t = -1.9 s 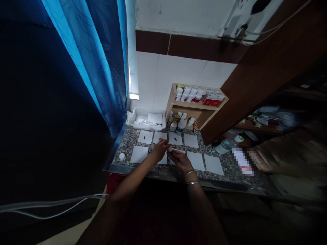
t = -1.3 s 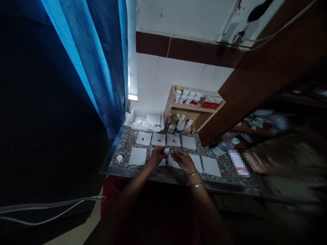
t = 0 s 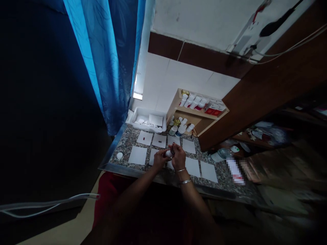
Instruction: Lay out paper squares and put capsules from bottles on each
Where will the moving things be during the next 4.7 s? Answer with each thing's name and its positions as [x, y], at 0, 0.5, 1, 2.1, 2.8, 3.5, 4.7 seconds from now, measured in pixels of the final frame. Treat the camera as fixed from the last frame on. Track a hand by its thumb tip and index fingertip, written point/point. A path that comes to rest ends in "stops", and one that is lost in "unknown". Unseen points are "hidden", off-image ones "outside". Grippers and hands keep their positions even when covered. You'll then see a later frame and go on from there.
small white capsule bottle: [168, 154] [168, 154] [166, 154] [164, 155] [157, 158] [150, 161] [147, 165]
pair of red capsules: [173, 144] hidden hidden [189, 146] stops
left hand: [170, 159]/[169, 150] [170, 160]/[169, 151] [168, 159]/[167, 150] [164, 160]/[165, 151] [158, 162]/[162, 159] [150, 165]/[151, 157] [145, 168]/[148, 160]
right hand: [175, 145]/[174, 145] [181, 143]/[180, 143] [188, 145]/[187, 148] [180, 155]/[178, 155] [160, 162]/[157, 161] [158, 164]/[157, 162] [154, 161]/[151, 162]

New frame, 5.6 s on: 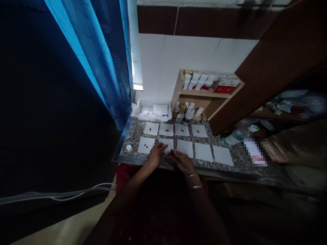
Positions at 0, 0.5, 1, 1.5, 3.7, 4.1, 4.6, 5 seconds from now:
small white capsule bottle: [166, 151] [161, 149] [156, 154] [156, 155] hidden [177, 155] [173, 153] [174, 151]
right hand: [174, 152]/[172, 151] [168, 149]/[169, 149] [165, 147]/[164, 147] [166, 147]/[165, 146] [176, 164]/[173, 159] [180, 155]/[175, 154] [179, 157]/[177, 154] [176, 157]/[173, 156]

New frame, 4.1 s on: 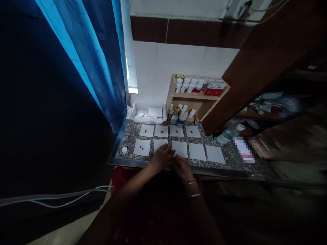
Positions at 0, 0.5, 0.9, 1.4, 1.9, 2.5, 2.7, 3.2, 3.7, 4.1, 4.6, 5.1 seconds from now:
small white capsule bottle: [172, 155] [168, 154] [169, 152] [171, 149] [172, 146] [171, 147] [172, 147] [173, 149] [168, 148] [161, 145] stops
left hand: [172, 157]/[175, 153] [164, 154]/[170, 150] [175, 159]/[176, 157] [177, 152]/[179, 150] [169, 147]/[175, 144] [169, 150]/[172, 143] [170, 152]/[173, 143] [175, 155]/[174, 145] [170, 154]/[169, 144] [165, 150]/[162, 141] stops
right hand: [174, 155]/[170, 154] [174, 157]/[172, 154] [171, 157]/[168, 157] [176, 150]/[173, 149] [178, 149]/[175, 148] [176, 150]/[176, 148] [178, 145]/[178, 144] [177, 148]/[174, 145] [179, 145]/[177, 144] [178, 146]/[178, 148] [179, 147]/[178, 148] [171, 150]/[171, 149]

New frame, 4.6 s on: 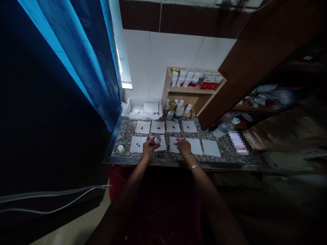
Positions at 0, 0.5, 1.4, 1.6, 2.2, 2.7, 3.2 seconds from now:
small white capsule bottle: [157, 140] [157, 140] [159, 140] [159, 140] [160, 140] [161, 141] [165, 144]
left hand: [161, 145]/[157, 136] [161, 145]/[158, 136] [162, 146]/[159, 137] [162, 146]/[159, 137] [164, 146]/[160, 137] [164, 147]/[161, 137] [168, 149]/[166, 140]
right hand: [176, 143]/[175, 143] [168, 146]/[168, 145] [169, 146]/[169, 144] [169, 146]/[169, 144] [179, 143]/[179, 144] [175, 146]/[176, 145] [179, 142]/[178, 143]

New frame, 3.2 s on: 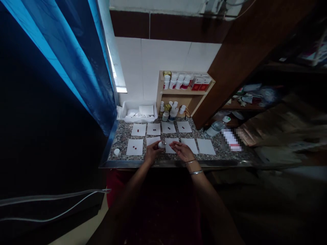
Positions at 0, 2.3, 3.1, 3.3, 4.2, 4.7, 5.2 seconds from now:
small white capsule bottle: [161, 145] [176, 138] hidden hidden hidden hidden [178, 140]
left hand: [164, 150]/[162, 141] [176, 137]/[176, 138] [180, 138]/[178, 139] [180, 139]/[178, 140] [181, 140]/[179, 140] [181, 142]/[178, 142] [177, 141]/[175, 142]

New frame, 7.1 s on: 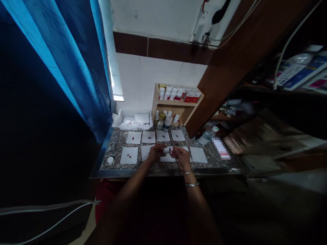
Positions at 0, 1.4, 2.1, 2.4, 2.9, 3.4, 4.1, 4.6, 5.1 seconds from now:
pair of red capsules: [173, 149] [181, 150] [182, 153] [183, 153] hidden hidden [186, 153] stops
left hand: [165, 155]/[167, 147] [164, 156]/[164, 147] [165, 157]/[164, 148] [166, 158]/[165, 149] [165, 161]/[165, 151] [165, 161]/[166, 152] [169, 157]/[171, 157] [168, 154]/[173, 155] [177, 162]/[176, 161]
right hand: [173, 148]/[173, 149] [182, 153]/[180, 153] [187, 153]/[185, 152] [184, 156]/[183, 156] [180, 154]/[177, 147] [182, 157]/[177, 158] [169, 157]/[168, 155] [173, 157]/[170, 156] [172, 159]/[172, 157]

